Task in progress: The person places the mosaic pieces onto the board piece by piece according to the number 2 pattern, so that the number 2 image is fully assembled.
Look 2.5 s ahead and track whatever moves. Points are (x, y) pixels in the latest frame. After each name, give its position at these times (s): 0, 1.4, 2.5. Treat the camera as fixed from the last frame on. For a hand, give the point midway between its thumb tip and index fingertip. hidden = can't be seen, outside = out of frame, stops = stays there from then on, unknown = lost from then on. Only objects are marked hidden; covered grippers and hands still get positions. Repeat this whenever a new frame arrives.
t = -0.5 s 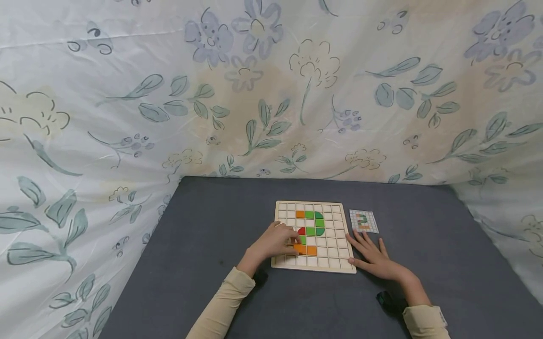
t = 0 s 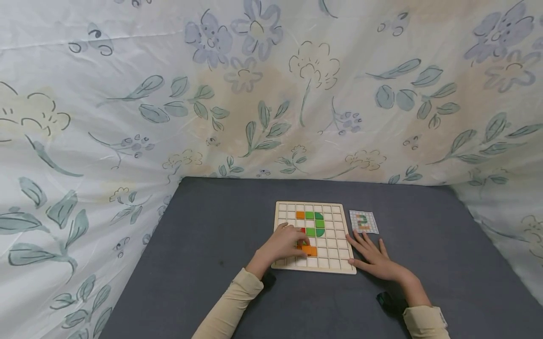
orange square mosaic piece: (307, 250) (322, 251) (323, 252)
left hand: (310, 253) (327, 255) (328, 255)

